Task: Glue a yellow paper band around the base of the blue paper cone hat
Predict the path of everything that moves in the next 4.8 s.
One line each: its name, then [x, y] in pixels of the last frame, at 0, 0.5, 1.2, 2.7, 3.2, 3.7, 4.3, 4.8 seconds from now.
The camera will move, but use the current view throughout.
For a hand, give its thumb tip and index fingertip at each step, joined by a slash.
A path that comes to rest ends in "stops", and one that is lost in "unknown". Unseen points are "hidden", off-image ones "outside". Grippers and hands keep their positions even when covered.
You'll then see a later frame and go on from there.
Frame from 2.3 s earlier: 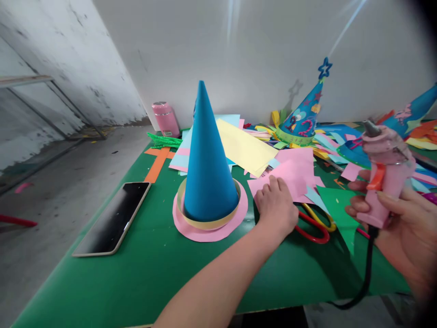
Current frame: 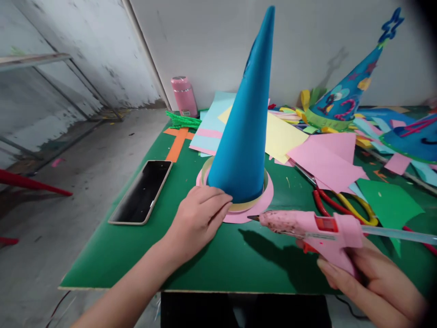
pink hot glue gun: [321, 233] [288, 233] [276, 241] [277, 236] [274, 239] [266, 241] [256, 245] [254, 242]
left hand: [227, 204]/[234, 203] [232, 204]/[235, 207] [229, 202]/[230, 209] [220, 198]/[222, 203] [225, 199]/[226, 207] [224, 200]/[227, 207] [221, 198]/[227, 202] [218, 197]/[226, 203]
right hand: [322, 261]/[311, 235] [294, 263]/[283, 232] [291, 265]/[279, 238] [284, 260]/[276, 236] [285, 263]/[276, 239] [282, 259]/[270, 238] [273, 256]/[255, 234] [271, 253]/[256, 233]

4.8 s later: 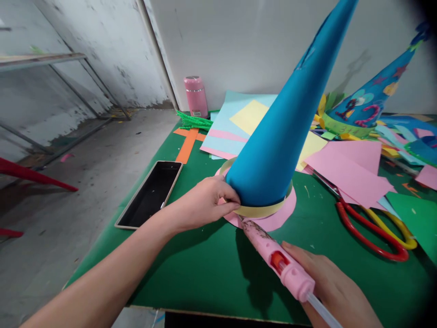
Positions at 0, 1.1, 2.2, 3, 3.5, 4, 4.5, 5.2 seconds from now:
pink hot glue gun: [279, 261] [277, 260] [264, 255] [258, 251] [261, 253] [270, 257] [282, 262] [275, 261]
right hand: [300, 276]/[282, 250] [294, 281]/[282, 249] [287, 271]/[270, 247] [281, 263]/[260, 239] [283, 266]/[266, 244] [291, 272]/[272, 251] [302, 279]/[281, 254] [295, 274]/[275, 248]

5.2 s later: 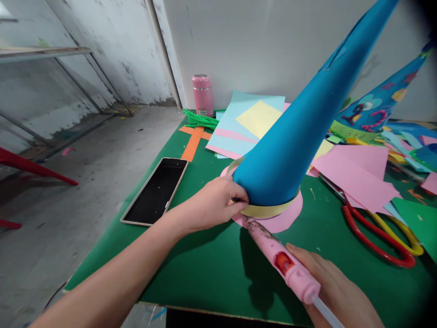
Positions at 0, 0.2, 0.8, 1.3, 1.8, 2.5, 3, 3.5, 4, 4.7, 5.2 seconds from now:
pink hot glue gun: [283, 261] [283, 261] [281, 259] [293, 265] [299, 266] [306, 269] [313, 269] [316, 265] [315, 263] [302, 263] [308, 262]
yellow paper band: [265, 210] [265, 211] [265, 210] [265, 210] [266, 211] [266, 213] [266, 216] [272, 214] stops
left hand: [244, 205]/[250, 213] [244, 204]/[250, 212] [242, 204]/[250, 212] [243, 204]/[250, 212] [244, 204]/[250, 211] [244, 206]/[250, 213] [250, 209]/[247, 217] [266, 215]/[262, 219] [268, 212]/[261, 219] [265, 209]/[263, 220] [265, 210]/[262, 220]
right hand: [303, 275]/[283, 249] [304, 274]/[282, 248] [303, 276]/[282, 248] [312, 283]/[293, 255] [317, 288]/[299, 259] [322, 291]/[304, 261] [324, 294]/[312, 260] [340, 295]/[320, 256] [341, 289]/[320, 256] [320, 283]/[304, 254] [330, 282]/[310, 253]

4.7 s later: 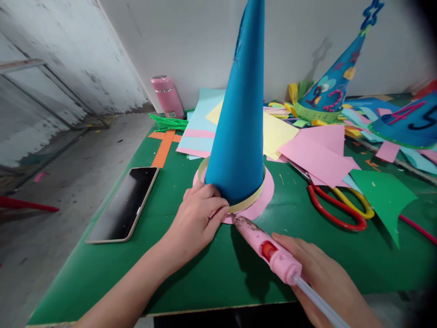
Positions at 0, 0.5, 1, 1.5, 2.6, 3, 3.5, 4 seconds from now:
pink hot glue gun: [268, 250] [271, 248] [277, 245] [282, 244] [284, 243] [288, 240] [330, 207] [340, 180]
left hand: [227, 205]/[229, 216] [228, 206]/[229, 216] [228, 206]/[229, 216] [227, 205]/[229, 214] [227, 205]/[228, 213] [227, 206]/[228, 214] [228, 210]/[230, 214] [215, 212]/[223, 200]
right hand: [285, 265]/[268, 241] [289, 262]/[272, 239] [298, 262]/[281, 239] [300, 260]/[285, 235] [305, 262]/[287, 236] [307, 258]/[289, 233] [325, 238]/[322, 220] [352, 197]/[355, 190]

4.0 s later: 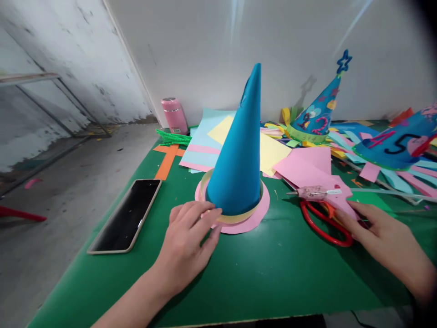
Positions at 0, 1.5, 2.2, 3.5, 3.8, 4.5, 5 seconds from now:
blue cone hat with pink brim: [240, 159] [240, 159] [240, 159] [240, 159] [240, 159] [225, 172] [224, 176]
yellow paper band: [234, 219] [225, 219] [227, 218] [228, 218] [229, 216] [222, 226] [223, 229]
left hand: [215, 225]/[223, 213] [222, 227]/[202, 187] [214, 223]/[222, 218] [212, 222]/[222, 217] [202, 222]/[214, 209] [201, 235]/[203, 235] [209, 217]/[195, 190]
right hand: [340, 214]/[343, 207] [244, 216]/[237, 216] [243, 217]/[237, 216] [243, 215]/[237, 216] [255, 218]/[246, 207] [241, 197]/[249, 159] [246, 198]/[252, 163]

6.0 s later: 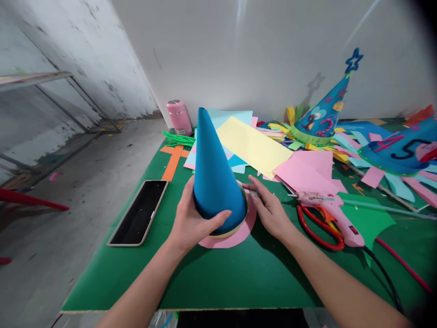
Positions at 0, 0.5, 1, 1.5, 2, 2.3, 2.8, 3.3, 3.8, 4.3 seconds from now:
left hand: [226, 211]/[201, 175] [221, 212]/[206, 173] [219, 221]/[188, 177] [192, 236]/[194, 235] [195, 237]/[198, 234] [185, 216]/[191, 204] [186, 213]/[195, 202] [188, 203]/[192, 199] [197, 194]/[200, 205] [199, 195]/[202, 203]
right hand: [252, 196]/[248, 176] [257, 193]/[253, 181] [250, 211]/[245, 201] [250, 213]/[244, 202] stops

